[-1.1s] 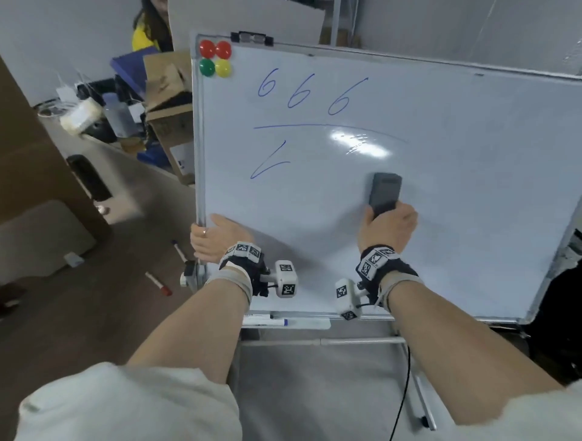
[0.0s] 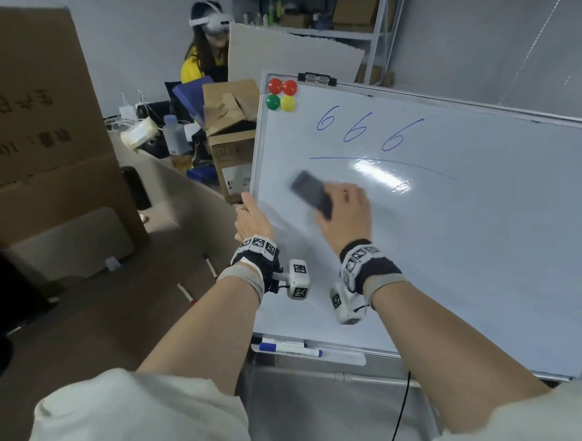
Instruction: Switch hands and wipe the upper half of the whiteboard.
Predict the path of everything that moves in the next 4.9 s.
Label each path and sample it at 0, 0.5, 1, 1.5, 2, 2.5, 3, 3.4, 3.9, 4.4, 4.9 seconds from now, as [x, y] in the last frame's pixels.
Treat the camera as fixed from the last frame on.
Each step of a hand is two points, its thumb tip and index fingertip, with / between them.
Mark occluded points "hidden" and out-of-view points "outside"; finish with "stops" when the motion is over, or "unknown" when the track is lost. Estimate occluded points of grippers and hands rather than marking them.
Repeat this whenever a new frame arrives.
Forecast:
dark gray whiteboard eraser: [314, 193] [340, 153] [350, 141] [372, 116] [383, 127] [447, 148] [441, 167] [465, 178] [442, 162] [421, 131] [433, 138]
left hand: [242, 196]/[249, 205] [240, 171]/[252, 182] [247, 157]/[253, 172] [245, 156]/[255, 175] [242, 163]/[252, 178] [253, 166]/[246, 184] [247, 170]/[240, 185] stops
right hand: [318, 214]/[325, 191] [338, 174]/[351, 145] [344, 168]/[356, 136] [361, 137]/[383, 114] [371, 145]/[394, 127] [426, 160]/[456, 156] [419, 183]/[446, 174] [442, 186]/[468, 189] [421, 174]/[446, 172] [406, 148]/[429, 133] [416, 153]/[442, 146]

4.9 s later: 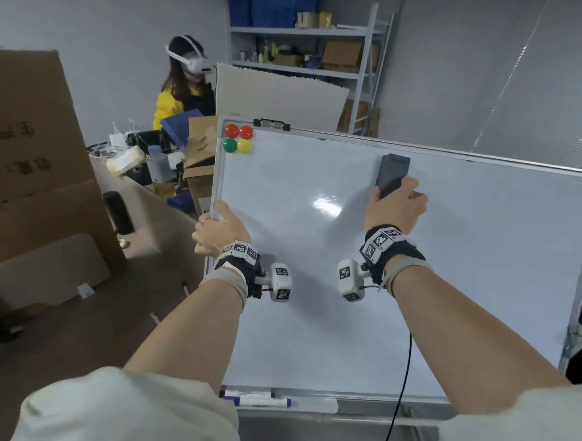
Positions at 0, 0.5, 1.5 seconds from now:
dark gray whiteboard eraser: [392, 176] [335, 169] [278, 218]
left hand: [215, 204]/[211, 217] [214, 205]/[215, 218] [202, 215]/[213, 224]
right hand: [376, 190]/[401, 184] [329, 189]/[348, 168] [283, 233]/[288, 206]

